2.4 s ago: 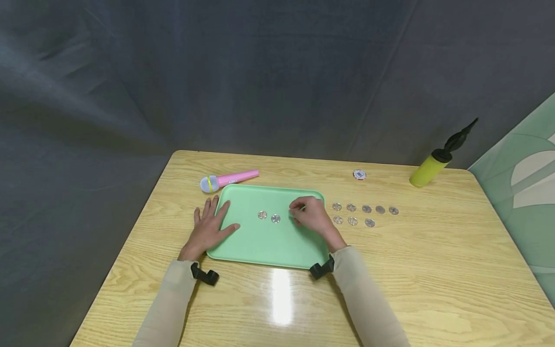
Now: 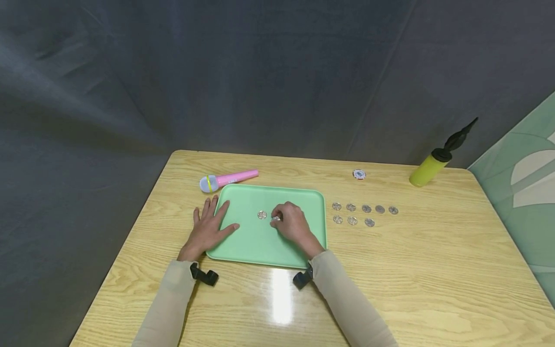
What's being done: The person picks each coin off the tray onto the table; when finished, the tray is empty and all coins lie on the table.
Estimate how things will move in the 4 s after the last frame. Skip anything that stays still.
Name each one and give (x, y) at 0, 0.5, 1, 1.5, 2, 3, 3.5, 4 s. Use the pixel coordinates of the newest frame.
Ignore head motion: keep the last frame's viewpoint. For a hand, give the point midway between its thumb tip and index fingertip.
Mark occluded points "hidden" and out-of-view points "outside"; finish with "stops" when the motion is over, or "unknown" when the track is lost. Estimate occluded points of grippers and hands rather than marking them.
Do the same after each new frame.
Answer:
silver coin: (276, 219) (276, 220) (279, 221) (284, 220) (295, 219) (315, 218) (331, 217) (345, 219)
right hand: (277, 221) (279, 221) (284, 218) (290, 217) (302, 215) (323, 214) (340, 213) (355, 215)

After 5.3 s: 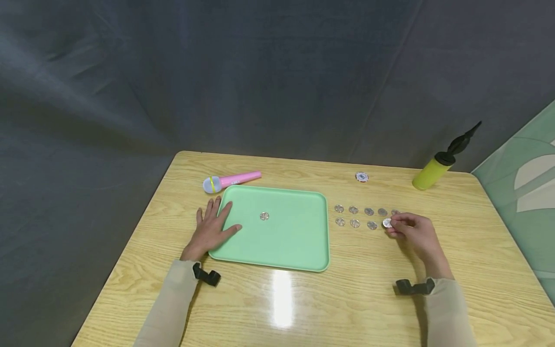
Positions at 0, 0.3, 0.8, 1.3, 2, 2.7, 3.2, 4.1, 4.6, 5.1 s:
right hand: (398, 221) (401, 223) (398, 225) (398, 226) (399, 220) (368, 209) (342, 204) (304, 207) (288, 212) (279, 214)

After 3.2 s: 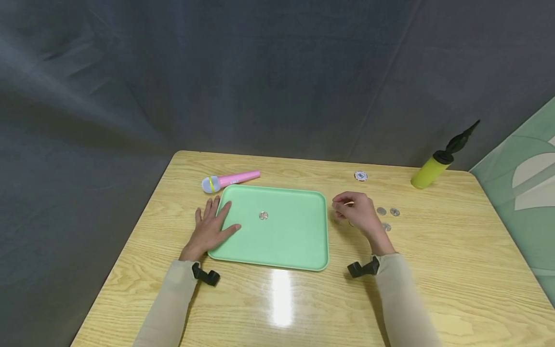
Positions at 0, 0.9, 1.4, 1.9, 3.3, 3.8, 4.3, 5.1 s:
right hand: (341, 203) (303, 207) (287, 211) (278, 214) (265, 215) stops

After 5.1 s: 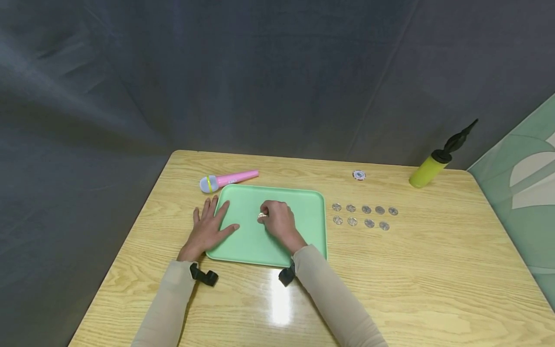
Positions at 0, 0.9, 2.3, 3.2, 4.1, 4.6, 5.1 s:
silver coin: (263, 216) (265, 218) (284, 216) (307, 213) (329, 213) (340, 214) (355, 216)
right hand: (265, 216) (270, 218) (292, 214) (315, 211) (337, 212) (350, 212) (365, 213)

